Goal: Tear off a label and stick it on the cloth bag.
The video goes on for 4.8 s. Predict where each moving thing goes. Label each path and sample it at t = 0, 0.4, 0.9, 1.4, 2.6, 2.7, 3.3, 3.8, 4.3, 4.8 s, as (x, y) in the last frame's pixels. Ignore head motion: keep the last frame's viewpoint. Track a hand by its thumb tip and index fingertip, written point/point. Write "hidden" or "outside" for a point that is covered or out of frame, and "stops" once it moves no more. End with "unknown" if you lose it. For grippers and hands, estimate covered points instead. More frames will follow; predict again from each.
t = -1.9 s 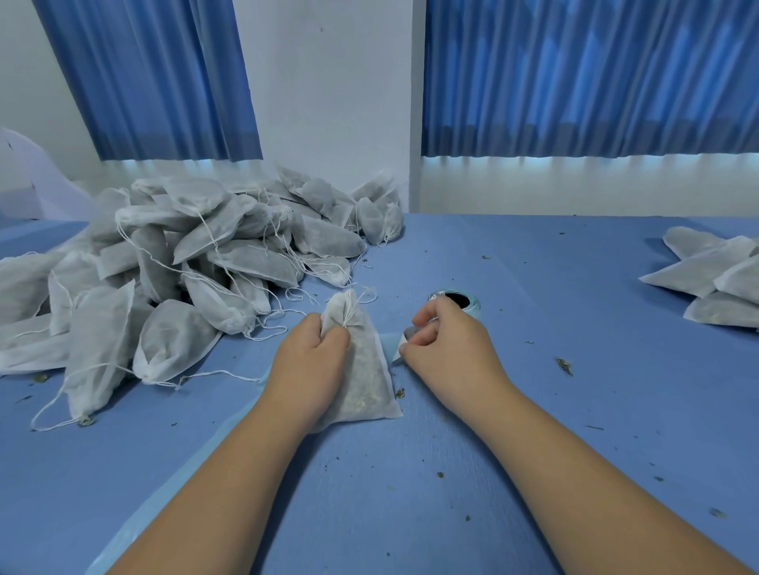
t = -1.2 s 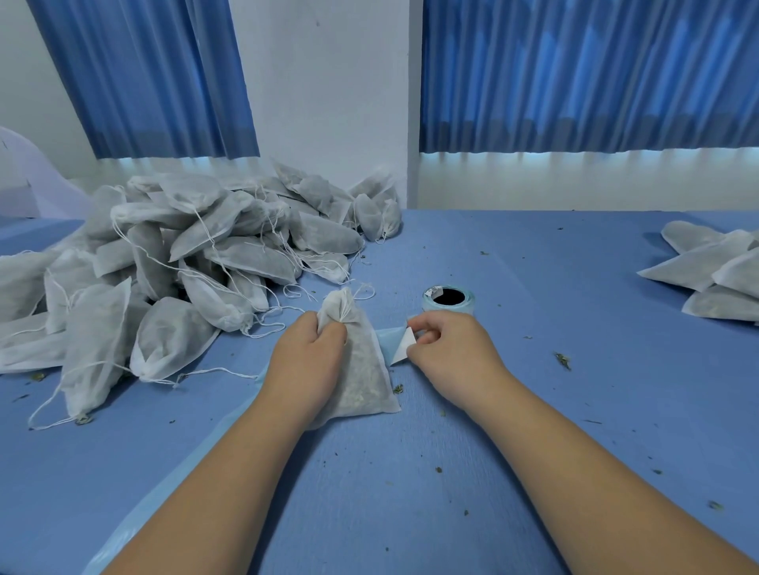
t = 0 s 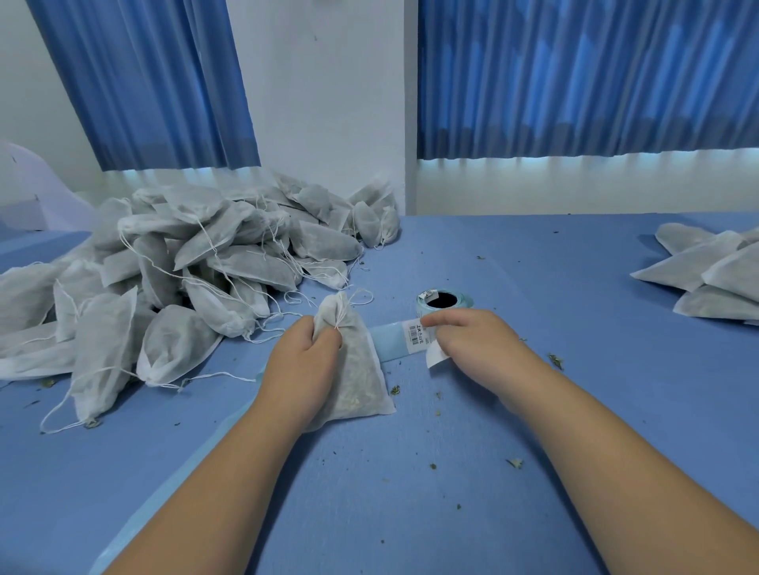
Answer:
white cloth drawstring bag: (353, 365) (437, 339) (541, 377) (540, 376) (536, 358) (540, 361) (560, 369) (620, 335) outside outside
white barcode label: (435, 352) (510, 316) (564, 295) (548, 293) (533, 321) (535, 321) (547, 327) (595, 297) outside hidden
left hand: (328, 329)/(321, 345) (427, 303)/(430, 304) (560, 327)/(553, 339) (536, 349)/(544, 350) (530, 299)/(550, 318) (530, 298)/(548, 316) (540, 292)/(541, 331) (578, 271)/(580, 298) outside outside
right hand: (440, 332)/(412, 315) (528, 325)/(485, 298) (587, 307)/(536, 299) (562, 300)/(543, 295) (531, 321)/(559, 293) (533, 325)/(545, 313) (536, 348)/(526, 337) (600, 310)/(587, 308) outside outside

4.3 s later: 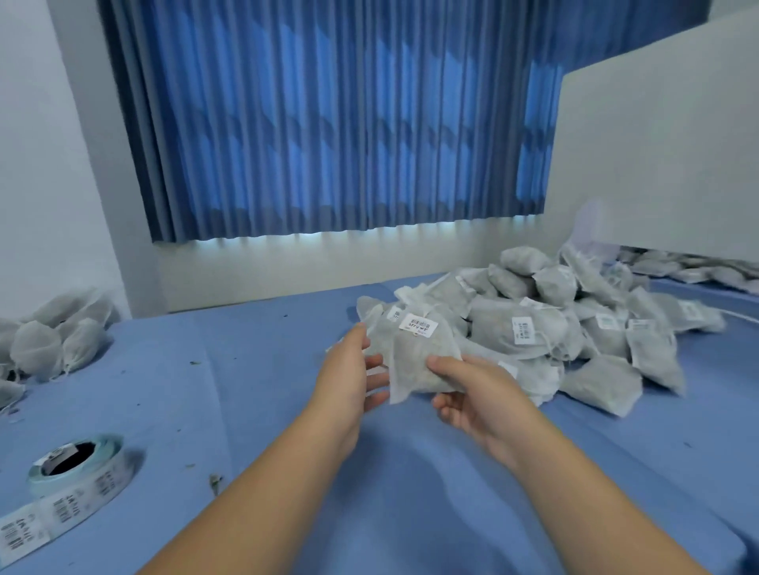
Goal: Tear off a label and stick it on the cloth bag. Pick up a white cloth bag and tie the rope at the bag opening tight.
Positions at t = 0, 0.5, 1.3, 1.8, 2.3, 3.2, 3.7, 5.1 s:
white cloth drawstring bag: (420, 353) (553, 231) hidden hidden hidden hidden hidden hidden
white cloth drawstring bag: outside outside outside outside outside (128, 416) (146, 431) (78, 562)
label roll with blue backing strip: (78, 472) (78, 472) (78, 472) (68, 467) (57, 470) (31, 474) stops
left hand: (365, 324)/(384, 337) (381, 280)/(402, 295) outside outside outside (120, 427)/(126, 388) (169, 434)/(174, 420) (160, 439)/(174, 464)
right hand: (422, 363)/(423, 366) (483, 319)/(477, 320) (71, 457)/(73, 429) (55, 485)/(67, 451) (55, 483)/(70, 446) (161, 413)/(153, 440) (170, 410)/(198, 460) (182, 417)/(182, 433)

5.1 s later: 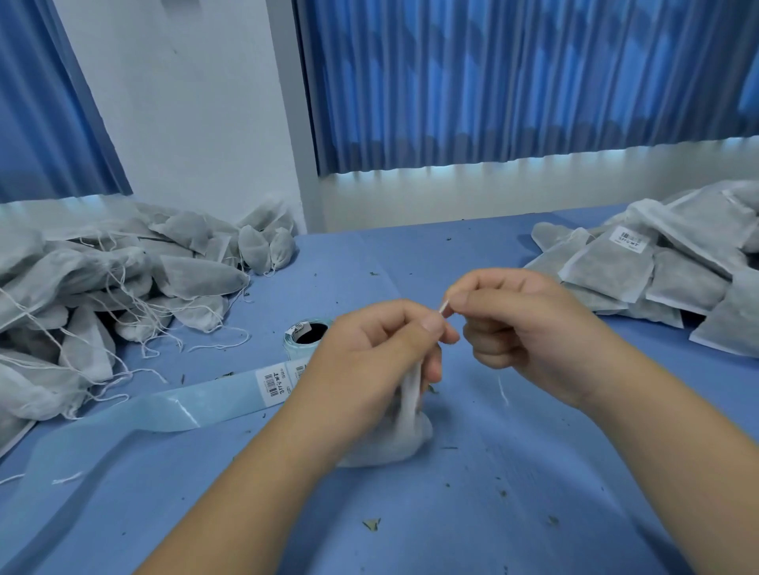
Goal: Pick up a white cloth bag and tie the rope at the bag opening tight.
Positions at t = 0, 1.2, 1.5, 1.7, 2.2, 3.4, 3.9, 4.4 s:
white cloth drawstring bag: (397, 421) (356, 479) (360, 481) (357, 482) (344, 493) (346, 487) stops
left hand: (439, 320)/(459, 349) (396, 334)/(394, 349) (403, 335)/(404, 356) (414, 345)/(408, 368) (416, 359)/(422, 368) (408, 337)/(406, 357) (409, 340)/(403, 364) (404, 334)/(402, 361)
right hand: (441, 306)/(452, 320) (428, 338)/(413, 321) (406, 335)/(407, 353) (414, 344)/(414, 360) (422, 352)/(425, 367) (413, 354)/(409, 369) (411, 359)/(409, 373) (418, 335)/(416, 347)

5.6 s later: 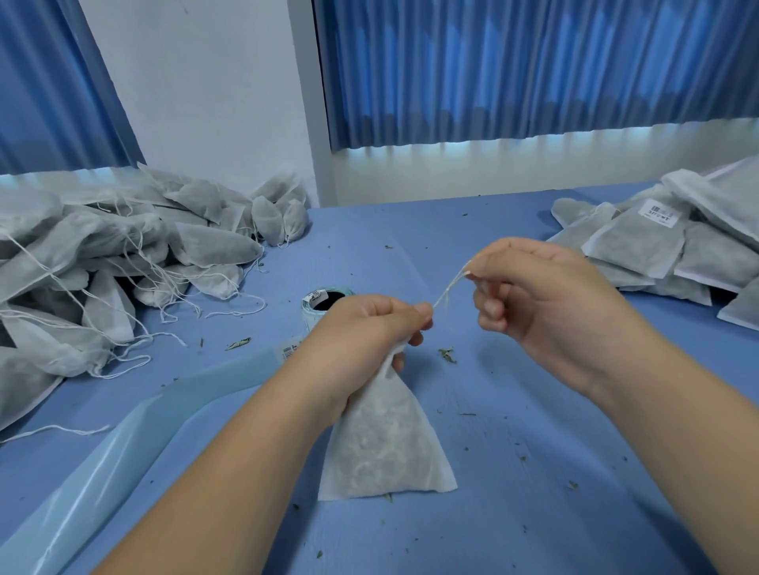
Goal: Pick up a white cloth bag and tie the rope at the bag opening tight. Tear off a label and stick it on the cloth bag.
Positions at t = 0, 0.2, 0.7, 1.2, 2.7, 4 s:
white cloth drawstring bag: (385, 427) (410, 415) (424, 358) (427, 358) (224, 404) (233, 403)
white barcode label: (291, 349) (291, 349) (291, 349) (291, 349) (278, 358) (302, 363)
left hand: (431, 306)/(433, 332) (456, 323)/(459, 353) (421, 312)/(411, 340) (415, 317)/(426, 331) (189, 371)/(168, 401) (198, 371)/(184, 391)
right hand: (461, 272)/(479, 283) (501, 252)/(513, 259) (451, 288)/(456, 296) (438, 322)/(414, 323) (271, 369)/(252, 343) (313, 361)/(297, 350)

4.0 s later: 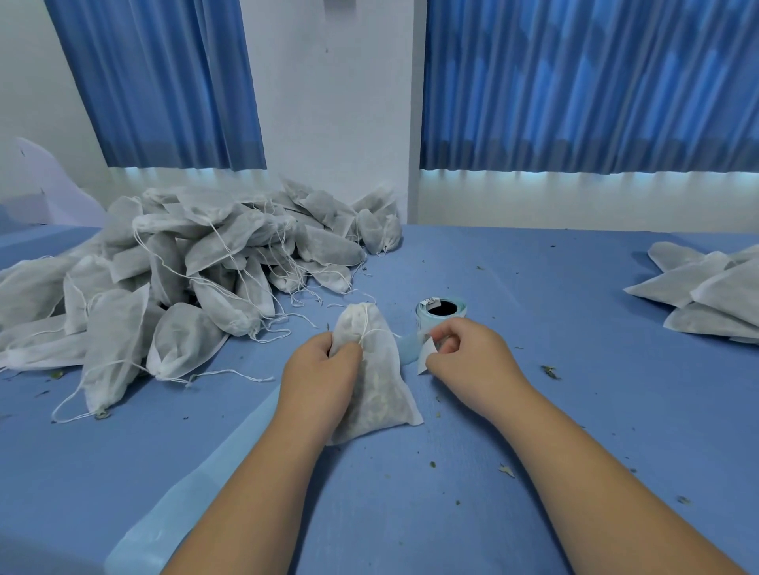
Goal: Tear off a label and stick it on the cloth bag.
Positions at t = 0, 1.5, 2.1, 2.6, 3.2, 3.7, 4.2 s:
white cloth drawstring bag: (374, 377) (531, 373) (525, 370) (512, 365) (525, 362) (525, 373) (530, 372)
white barcode label: (427, 354) (561, 282) (541, 308) (520, 324) (532, 318) (530, 338) (546, 332)
left hand: (348, 346)/(341, 359) (540, 338)/(544, 339) (524, 341)/(529, 342) (521, 310)/(533, 328) (515, 306)/(534, 324) (535, 300)/(520, 331) (543, 317)/(535, 336)
right hand: (433, 356)/(424, 343) (561, 305)/(545, 292) (559, 314)/(540, 309) (545, 346)/(510, 333) (514, 329)/(524, 330) (518, 340)/(519, 347) (517, 352)/(516, 351)

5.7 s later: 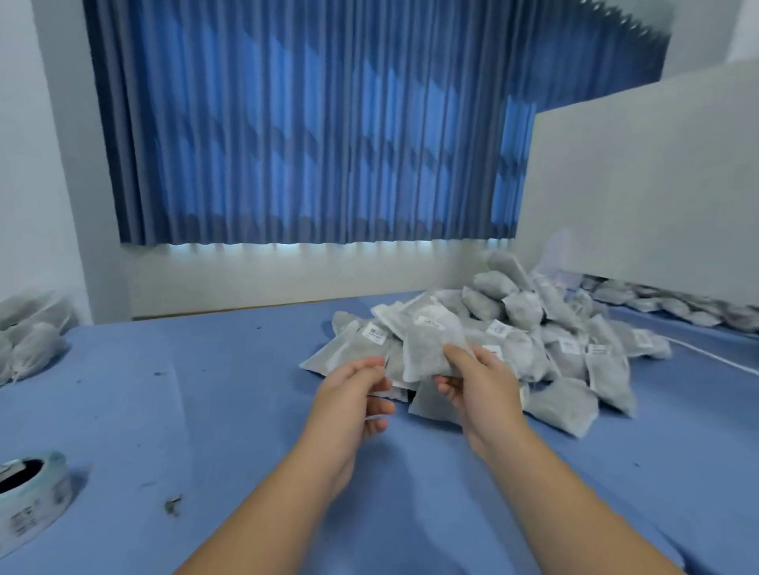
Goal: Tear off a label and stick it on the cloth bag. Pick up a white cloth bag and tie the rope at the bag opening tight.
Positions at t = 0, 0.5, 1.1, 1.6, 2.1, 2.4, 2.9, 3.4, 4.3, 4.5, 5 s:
white cloth drawstring bag: outside outside outside outside outside outside outside (127, 370) hidden hidden (135, 521)
label roll with blue backing strip: (26, 492) (26, 492) (26, 492) (26, 492) outside outside outside outside stops
left hand: (378, 371)/(387, 361) (359, 376)/(370, 364) (303, 409)/(323, 402) outside outside outside outside (28, 349)/(104, 355) (117, 406)/(158, 380) (143, 414)/(194, 384) (141, 410)/(158, 429)
right hand: (443, 349)/(440, 348) (463, 350)/(460, 350) (374, 394)/(369, 403) (60, 458)/(28, 464) outside outside outside (101, 369)/(91, 381) (163, 428)/(151, 453) (149, 435)/(166, 453) (172, 409)/(161, 436)

